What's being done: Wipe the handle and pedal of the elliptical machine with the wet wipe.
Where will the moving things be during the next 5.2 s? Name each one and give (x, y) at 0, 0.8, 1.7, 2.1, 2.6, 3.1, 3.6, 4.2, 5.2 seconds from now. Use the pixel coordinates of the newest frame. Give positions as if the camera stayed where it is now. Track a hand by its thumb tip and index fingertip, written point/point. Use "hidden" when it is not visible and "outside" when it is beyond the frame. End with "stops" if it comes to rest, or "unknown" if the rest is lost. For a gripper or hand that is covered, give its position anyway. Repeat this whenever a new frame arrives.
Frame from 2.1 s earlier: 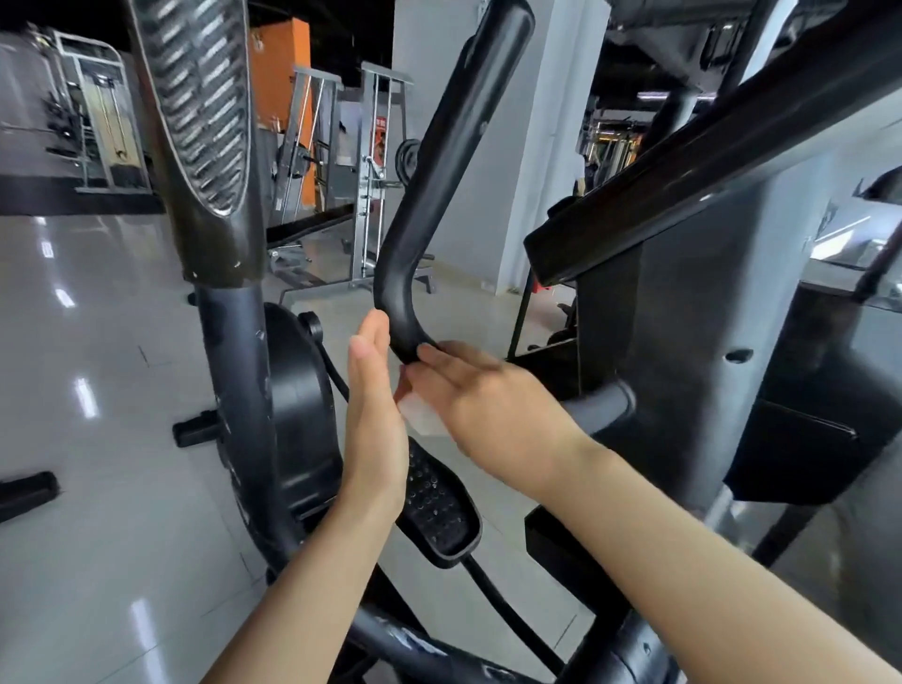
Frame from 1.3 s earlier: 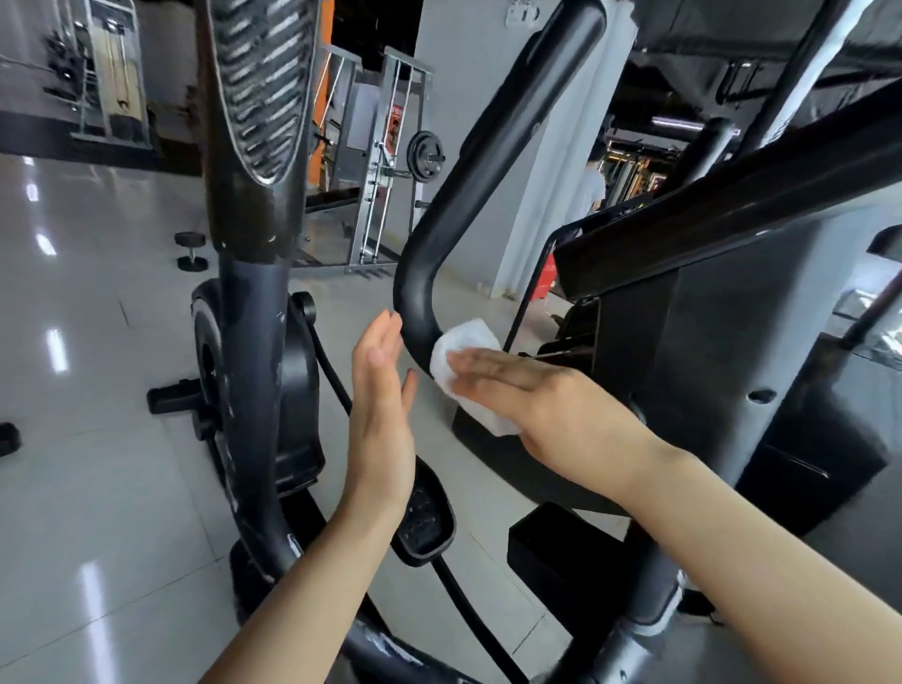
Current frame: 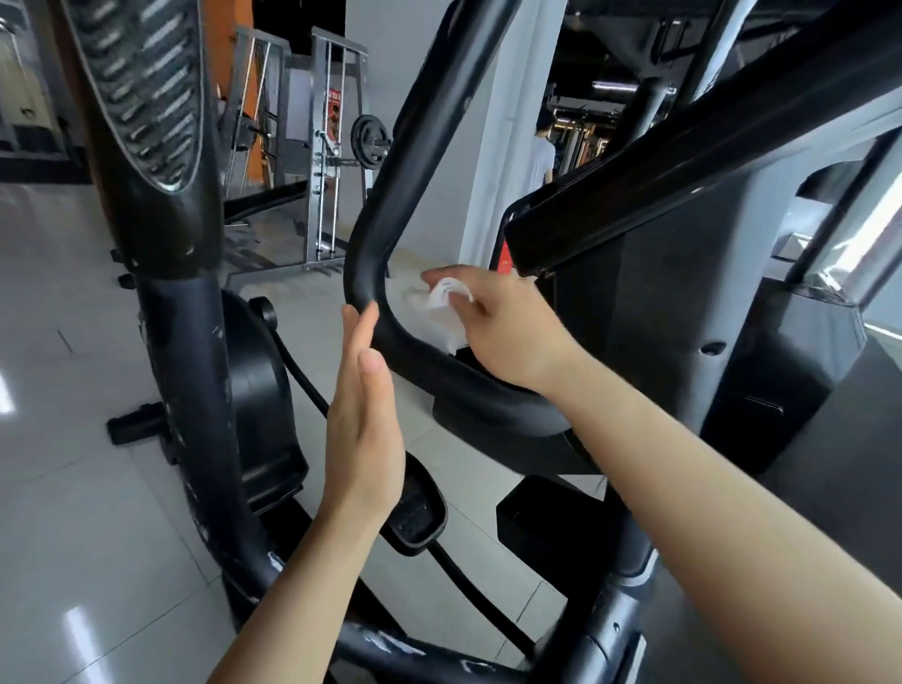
white wet wipe: (445, 310) (599, 390) (570, 435) (513, 384) (587, 386) (582, 420) (531, 460) (430, 371) (352, 323)
left hand: (371, 351)/(375, 295) (473, 357)/(478, 303) (493, 372)/(524, 324) (467, 367)/(491, 309) (483, 380)/(496, 317) (456, 388)/(467, 327) (380, 457)/(410, 383) (345, 444)/(376, 375) (355, 426)/(322, 365)
right hand: (463, 293)/(423, 281) (644, 421)/(594, 379) (550, 494)/(560, 407) (528, 440)/(495, 409) (613, 421)/(584, 369) (595, 461)/(586, 389) (505, 487)/(560, 436) (473, 416)/(445, 395) (385, 331)/(341, 328)

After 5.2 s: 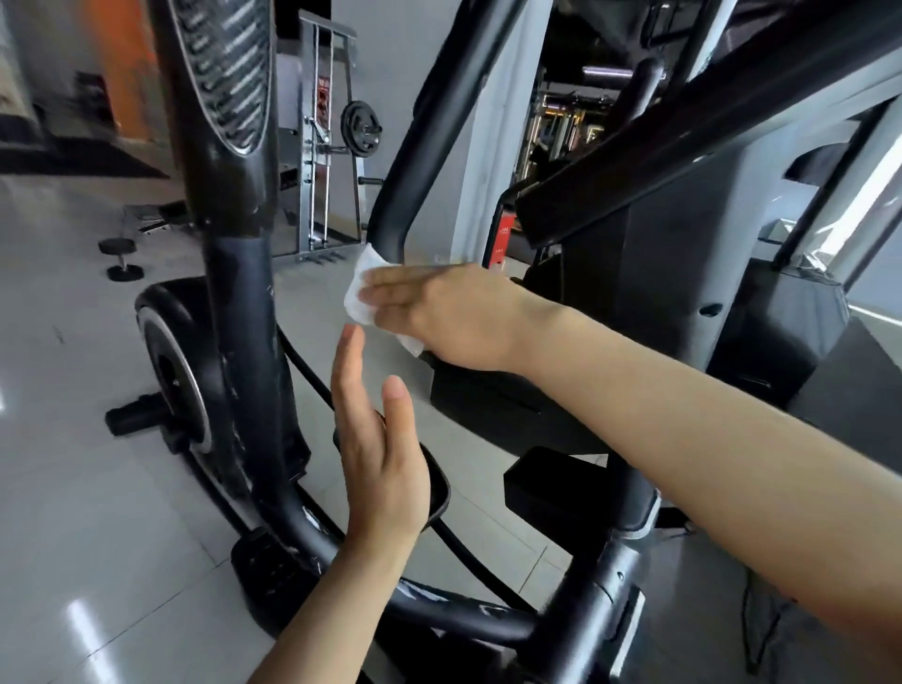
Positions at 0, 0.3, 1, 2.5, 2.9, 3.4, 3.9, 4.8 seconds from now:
white wet wipe: (375, 293) (500, 387) (549, 360) (689, 522) (859, 641) (752, 560) (593, 364) (826, 399)
left hand: (388, 382)/(354, 329) (419, 391)/(398, 339) (485, 387)/(469, 341) (690, 522)/(676, 462) (871, 597)/(849, 589) (717, 516)/(722, 503) (547, 388)/(531, 325) (820, 381)/(811, 379)
right hand: (407, 299)/(363, 300) (573, 397)/(515, 411) (598, 373)/(537, 355) (697, 495)/(684, 494) (860, 560)/outside (754, 529)/(711, 514) (592, 388)/(563, 359) (827, 379)/(786, 387)

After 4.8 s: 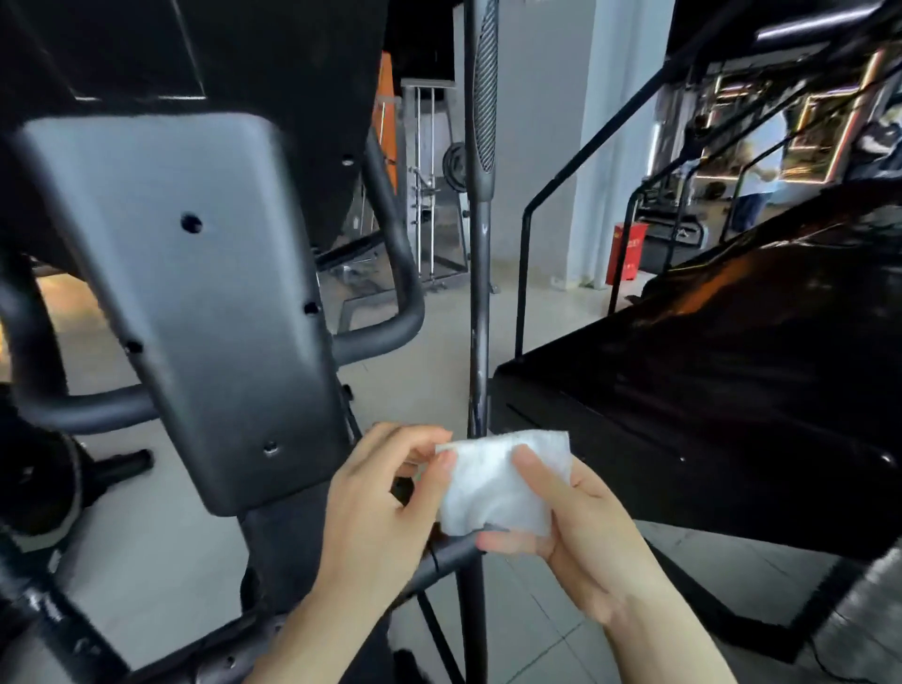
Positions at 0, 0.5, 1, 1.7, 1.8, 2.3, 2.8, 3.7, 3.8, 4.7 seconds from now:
white wet wipe: (500, 482) (520, 316) (501, 126) (486, 232) (505, 239) (527, 366) (553, 430) (548, 469) (551, 446) (501, 506)
left hand: (450, 451)/(457, 446) (439, 312)/(451, 306) (448, 271)/(433, 259) (440, 287)/(405, 275) (468, 291)/(446, 271) (537, 363)/(523, 356) (572, 409)/(549, 414) (528, 470)/(536, 477) (554, 449)/(550, 454) (486, 546)/(456, 522)
right hand: (511, 450)/(479, 456) (526, 304)/(502, 311) (512, 151)/(490, 124) (504, 243)/(477, 234) (519, 249)/(492, 246) (540, 364)/(532, 385) (543, 433)/(555, 431) (551, 460)/(570, 460) (545, 455)/(562, 459) (526, 482)/(518, 457)

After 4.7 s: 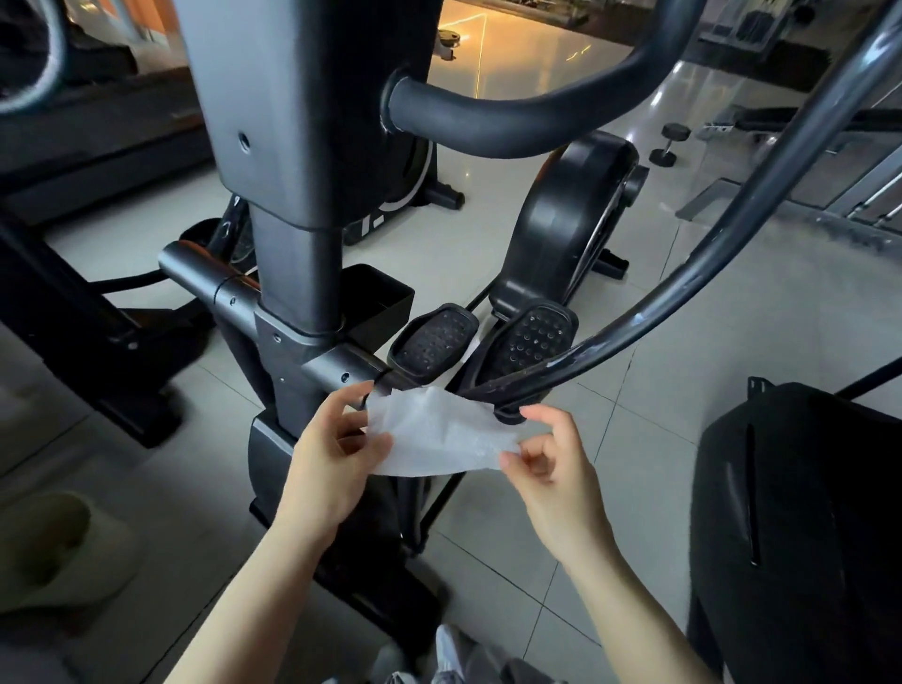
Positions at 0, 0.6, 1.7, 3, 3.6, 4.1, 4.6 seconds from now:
white wet wipe: (440, 432) (462, 458) (601, 354) (599, 349) (591, 352) (599, 348) (653, 311)
left hand: (393, 439)/(383, 389) (416, 454)/(404, 460) (435, 379)/(431, 368) (432, 383)/(427, 341) (435, 384)/(426, 341) (440, 386)/(427, 343) (576, 175)/(583, 78)
right hand: (502, 453)/(513, 422) (513, 464)/(518, 467) (565, 363)/(565, 349) (547, 355)/(541, 362) (538, 365)/(539, 371) (551, 360)/(550, 368) (624, 329)/(623, 323)

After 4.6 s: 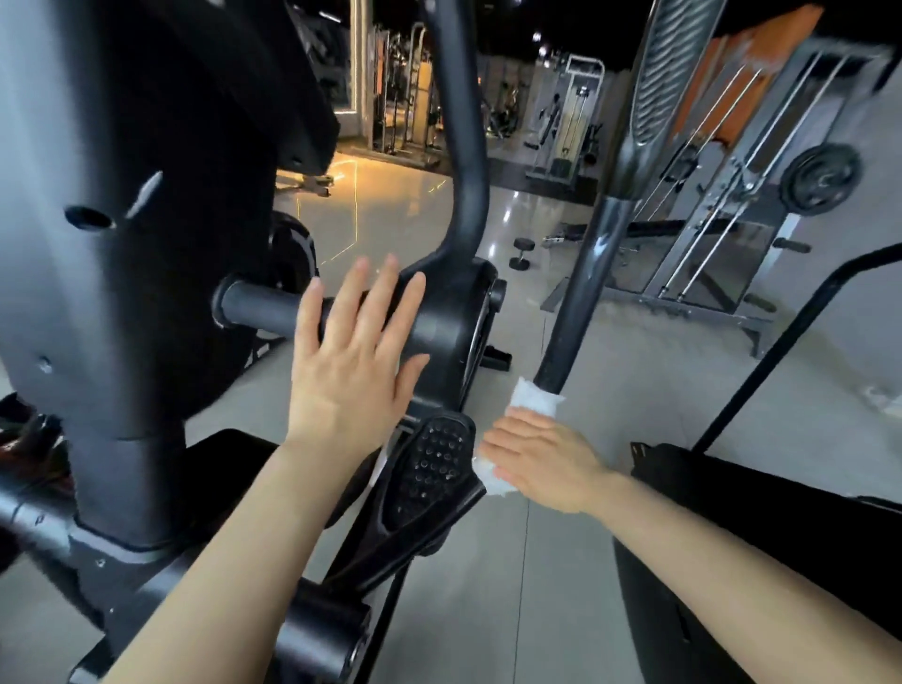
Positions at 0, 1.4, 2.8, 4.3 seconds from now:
white wet wipe: (516, 434) (570, 322) (575, 307) (706, 190)
left hand: (413, 343)/(400, 272) (405, 334)/(396, 267) (398, 330)/(398, 268) (389, 337)/(396, 269)
right hand: (495, 457)/(495, 448) (542, 335)/(565, 309) (555, 286)/(570, 250) (767, 170)/(773, 130)

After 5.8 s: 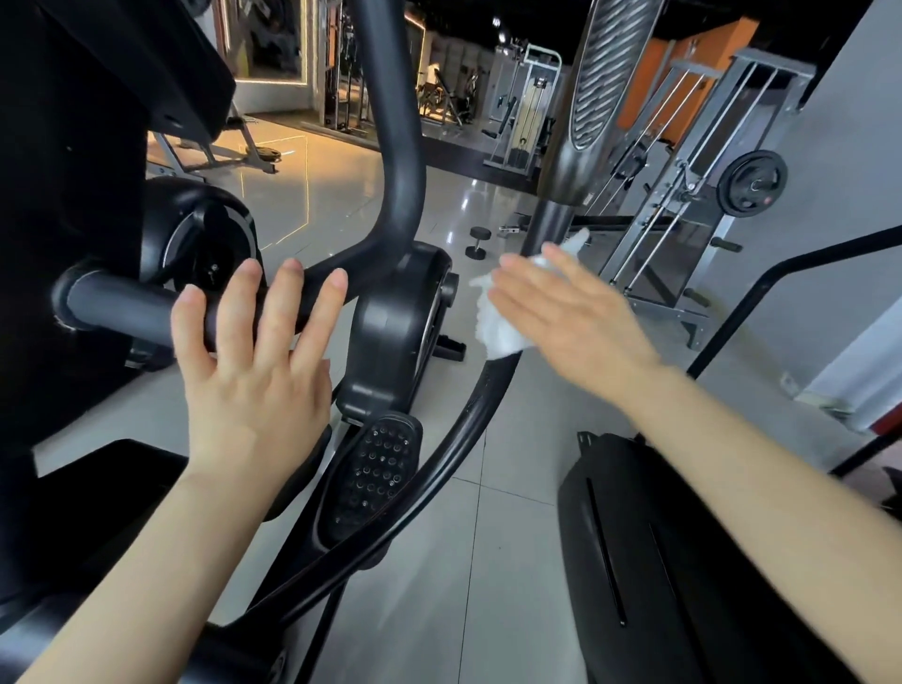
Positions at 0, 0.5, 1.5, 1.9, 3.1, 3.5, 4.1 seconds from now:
white wet wipe: (519, 300) (515, 332) (251, 614) (405, 503) (500, 321) (524, 265) (520, 297)
left hand: (292, 342)/(312, 266) (290, 339)/(315, 268) (208, 682)/(195, 601) outside/(187, 609) (375, 345)/(288, 264) (380, 343)/(293, 259) (372, 346)/(296, 262)
right hand: (536, 291)/(506, 276) (501, 347)/(490, 320) (270, 621)/(244, 598) (434, 514)/(389, 496) (502, 360)/(507, 318) (523, 285)/(514, 238) (500, 329)/(487, 315)

